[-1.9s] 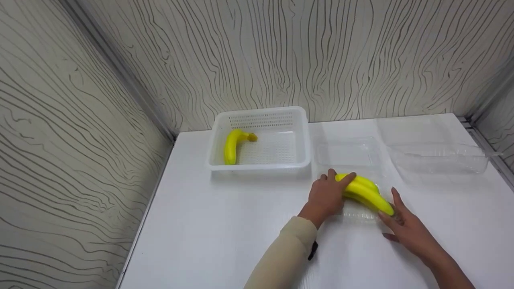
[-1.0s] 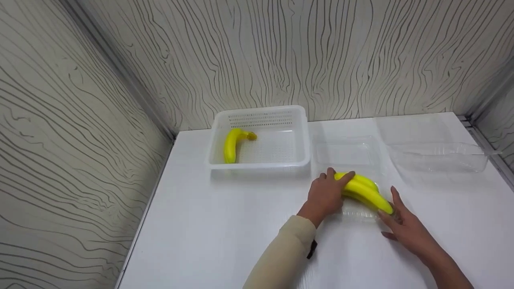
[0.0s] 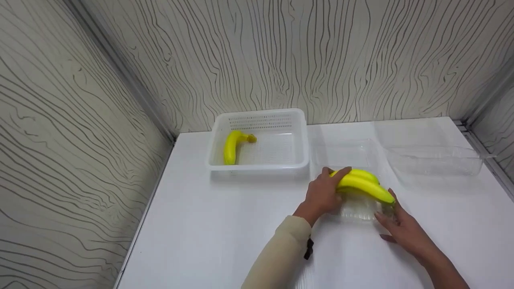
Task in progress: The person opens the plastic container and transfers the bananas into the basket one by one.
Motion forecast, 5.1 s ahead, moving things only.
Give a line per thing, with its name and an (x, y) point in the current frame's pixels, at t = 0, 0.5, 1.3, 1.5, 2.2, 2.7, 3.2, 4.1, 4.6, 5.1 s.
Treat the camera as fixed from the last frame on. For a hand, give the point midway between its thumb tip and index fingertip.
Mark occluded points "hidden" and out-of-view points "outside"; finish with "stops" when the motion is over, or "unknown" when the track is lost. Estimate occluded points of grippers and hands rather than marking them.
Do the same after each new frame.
bunch of yellow bananas: (360, 181) (357, 175) (349, 152) (328, 137) (279, 123) (272, 140) (273, 141) (267, 143) stops
clear plastic clamshell container: (349, 181) (349, 181) (349, 181) (349, 181) (349, 181) (349, 181) (349, 181) (349, 181) (348, 177) (348, 161)
left hand: (353, 189) (353, 182) (339, 160) (321, 147) (273, 136) (266, 148) (266, 152) (313, 186) (332, 208) (329, 189)
right hand: (387, 207) (387, 208) (386, 207) (386, 207) (386, 208) (387, 208) (386, 208) (387, 206) (386, 202) (388, 183)

